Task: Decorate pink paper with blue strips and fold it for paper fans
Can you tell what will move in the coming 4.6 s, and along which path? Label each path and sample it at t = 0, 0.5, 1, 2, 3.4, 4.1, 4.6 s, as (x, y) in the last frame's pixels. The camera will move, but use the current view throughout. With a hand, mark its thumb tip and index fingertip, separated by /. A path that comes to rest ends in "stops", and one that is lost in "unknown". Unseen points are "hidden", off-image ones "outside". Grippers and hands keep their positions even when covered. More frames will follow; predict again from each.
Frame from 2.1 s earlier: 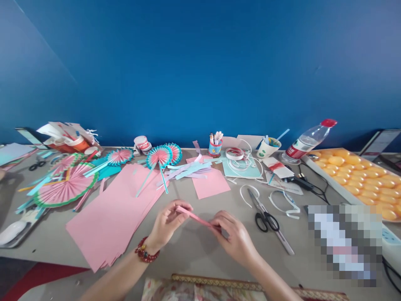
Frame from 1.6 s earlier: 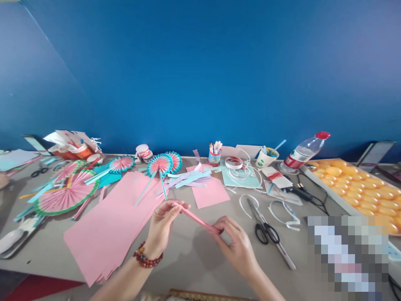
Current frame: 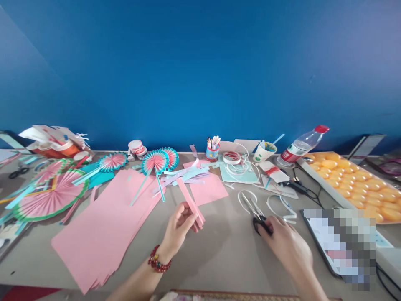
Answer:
accordion-folded pink paper with blue trim: (191, 203) (189, 202) (191, 203) (192, 202) (196, 207) (195, 212) (195, 214)
black-handled scissors: (259, 219) (225, 235) (213, 246) (213, 244) (212, 239) (209, 244) (210, 244)
left hand: (196, 213)/(197, 213) (196, 214)/(196, 214) (198, 217)/(198, 216) (199, 216)/(198, 215) (202, 222)/(203, 219) (197, 216)/(197, 218) (198, 217)/(199, 220)
right hand: (261, 223)/(267, 228) (227, 246)/(227, 247) (212, 255)/(213, 258) (211, 251)/(220, 263) (209, 249)/(221, 258) (205, 253)/(216, 262) (204, 252)/(217, 263)

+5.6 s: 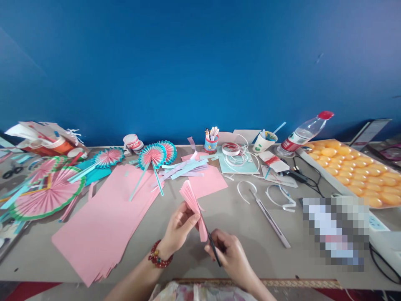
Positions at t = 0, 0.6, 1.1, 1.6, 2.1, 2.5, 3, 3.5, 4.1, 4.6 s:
accordion-folded pink paper with blue trim: (195, 209) (197, 211) (195, 215) (195, 218) (198, 222) (198, 222) (198, 221) (197, 221) (198, 226) (199, 226)
left hand: (198, 213)/(198, 214) (201, 217)/(202, 217) (190, 209)/(193, 207) (190, 208)/(191, 207) (195, 212)/(197, 208) (195, 213)/(197, 208) (196, 213)/(198, 207) (195, 213)/(196, 211) (196, 215)/(198, 214) (197, 215)/(199, 215)

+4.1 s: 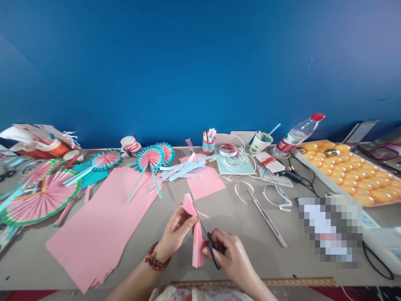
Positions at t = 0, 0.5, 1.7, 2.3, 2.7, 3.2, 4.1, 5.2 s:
accordion-folded pink paper with blue trim: (196, 227) (197, 228) (195, 223) (191, 222) (199, 220) (191, 209) (193, 243) (204, 218)
black-handled scissors: (207, 237) (211, 237) (208, 234) (208, 230) (216, 220) (220, 217) (228, 212) (244, 201)
thin pink paper offcut: (202, 214) hidden (195, 219) stops
left hand: (194, 216)/(196, 215) (195, 217)/(197, 216) (187, 205)/(188, 206) (183, 200)/(182, 197) (183, 199)/(185, 198) (212, 242)/(220, 225) (208, 222)/(204, 223) (193, 225)/(189, 230)
right hand: (204, 248)/(220, 251) (205, 248)/(222, 253) (204, 242)/(208, 240) (199, 242)/(204, 237) (211, 231)/(211, 229) (216, 224)/(215, 225) (212, 222)/(216, 213) (227, 206)/(232, 202)

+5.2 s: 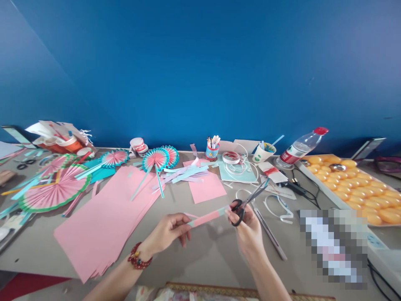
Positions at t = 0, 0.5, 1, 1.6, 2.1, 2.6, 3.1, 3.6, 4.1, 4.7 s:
accordion-folded pink paper with blue trim: (204, 220) (204, 225) (208, 223) (211, 219) (214, 221) (202, 204) (191, 192) (183, 185) (175, 183) (170, 180)
black-handled scissors: (243, 206) (240, 210) (230, 217) (249, 207) (251, 206) (263, 200) (272, 216) stops
left hand: (192, 225)/(189, 231) (200, 233)/(203, 226) (210, 224)/(207, 234) (200, 224)/(194, 240) (196, 226)/(193, 240) (192, 211)/(190, 216) (178, 201)/(181, 198) (171, 198)/(173, 189) (173, 198)/(171, 184) (157, 196)/(164, 183)
right hand: (227, 210)/(232, 207) (224, 216)/(229, 211) (212, 224)/(219, 216) (232, 210)/(236, 207) (234, 210)/(239, 207) (253, 207)/(259, 206) (275, 220)/(282, 222) (231, 208)/(232, 206) (202, 204)/(200, 197) (210, 192)/(205, 192)

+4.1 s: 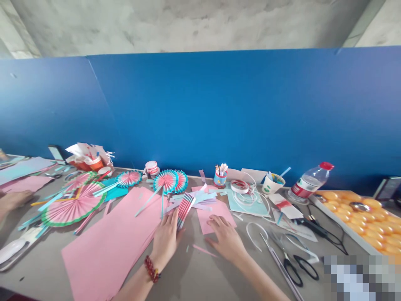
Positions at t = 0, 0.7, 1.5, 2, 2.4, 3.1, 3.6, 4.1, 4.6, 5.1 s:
small pink paper sheet: (214, 215) (213, 211) (248, 232) (280, 252) (205, 245) (213, 272) (211, 272) (212, 268) (212, 269) (210, 271)
roll of white double-sided tape: (239, 186) (239, 186) (239, 186) (239, 186) (239, 186) (239, 186) (239, 186) (239, 186) (245, 190) (259, 197)
left hand: (181, 226)/(180, 210) (164, 222)/(173, 208) (203, 270)/(208, 241) (174, 279)/(180, 249) (140, 244)/(146, 224) outside/(208, 274) (202, 290)/(212, 262) (208, 290)/(215, 261) stops
right hand: (210, 237)/(208, 227) (219, 223)/(213, 223) unknown

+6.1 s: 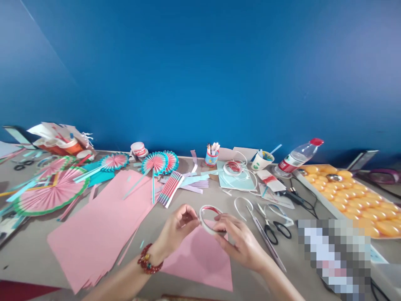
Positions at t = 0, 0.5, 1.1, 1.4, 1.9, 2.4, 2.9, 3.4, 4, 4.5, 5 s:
roll of white double-sided tape: (212, 219) (213, 220) (235, 223) (235, 223) (240, 222) (237, 221) (237, 221) (237, 219) stops
left hand: (201, 220)/(196, 221) (196, 222)/(191, 226) (175, 214)/(172, 218) (175, 217)/(173, 222) (174, 217)/(172, 222) (169, 215)/(170, 219) stops
right hand: (219, 234)/(216, 233) (215, 233)/(215, 231) (233, 225)/(229, 224) (234, 229)/(226, 227) (235, 229)/(230, 229) (227, 226)/(226, 228) (227, 227)/(223, 227) (225, 224)/(224, 227) stops

